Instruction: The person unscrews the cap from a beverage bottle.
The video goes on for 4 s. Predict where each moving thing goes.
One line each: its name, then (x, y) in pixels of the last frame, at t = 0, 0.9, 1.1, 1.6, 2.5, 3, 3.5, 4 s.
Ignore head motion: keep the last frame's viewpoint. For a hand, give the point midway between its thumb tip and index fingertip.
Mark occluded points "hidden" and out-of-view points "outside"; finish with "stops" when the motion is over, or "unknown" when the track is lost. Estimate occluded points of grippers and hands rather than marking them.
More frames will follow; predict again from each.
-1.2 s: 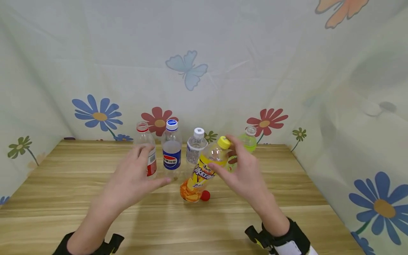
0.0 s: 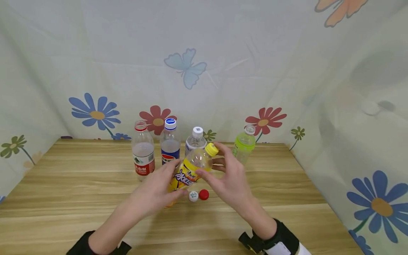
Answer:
yellow-labeled iced tea bottle: (187, 175) (181, 177) (180, 178) (179, 179) (177, 180) stops
yellow bottle cap: (212, 149) (213, 159) (213, 159) (211, 162) (208, 165) stops
left hand: (190, 174) (184, 177) (184, 177) (182, 177) (179, 179) (178, 179) stops
right hand: (208, 157) (213, 157) (214, 159) (212, 162) (210, 165) stops

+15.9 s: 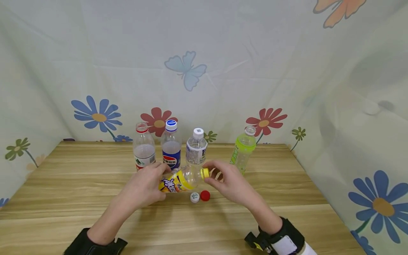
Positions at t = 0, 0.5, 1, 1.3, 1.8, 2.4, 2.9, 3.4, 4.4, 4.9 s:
yellow-labeled iced tea bottle: (173, 183) (173, 183) (173, 182) (172, 181) (171, 180) (171, 180) (173, 180) (174, 181) (184, 179) (189, 179)
yellow bottle cap: (205, 173) (206, 172) (205, 172) (208, 171) (212, 177) (217, 192) (216, 194) (215, 193) hidden hidden
right hand: (207, 173) (208, 169) (208, 171) (210, 171) (213, 177) (219, 191) (218, 193) (217, 193) (199, 174) (197, 174)

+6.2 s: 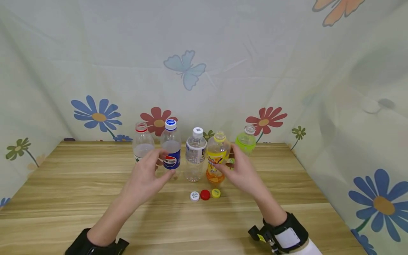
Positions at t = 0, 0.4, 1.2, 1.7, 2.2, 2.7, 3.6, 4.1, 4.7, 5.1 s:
blue-labeled Pepsi bottle: (171, 152) (171, 152) (171, 152) (171, 152) (171, 152) (171, 151) (170, 162) (165, 176) (161, 184) (164, 184)
white and blue Pepsi cap: (170, 123) (170, 123) (170, 123) (170, 123) (170, 123) (169, 123) (180, 138) (191, 156) (200, 168) (203, 168)
left hand: (176, 162) (176, 161) (179, 159) (177, 146) (178, 137) (176, 135) (182, 152) (186, 167) (190, 175) (191, 176)
right hand: (221, 154) (221, 152) (227, 149) (227, 160) (222, 166) (219, 168) (215, 168) (210, 167) (200, 169) (203, 168)

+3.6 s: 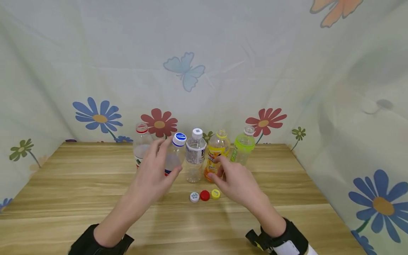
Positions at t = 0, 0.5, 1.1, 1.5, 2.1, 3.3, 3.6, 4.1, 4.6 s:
blue-labeled Pepsi bottle: (170, 162) (165, 176) (161, 185) (163, 185) (166, 181) stops
white and blue Pepsi cap: (180, 138) (190, 157) (199, 169) stops
left hand: (181, 153) (185, 168) (189, 176) (190, 176) (183, 177) (183, 178) stops
right hand: (214, 169) (209, 167) (199, 169) (202, 169) (205, 165) (206, 165) (206, 170) (208, 175) (204, 165)

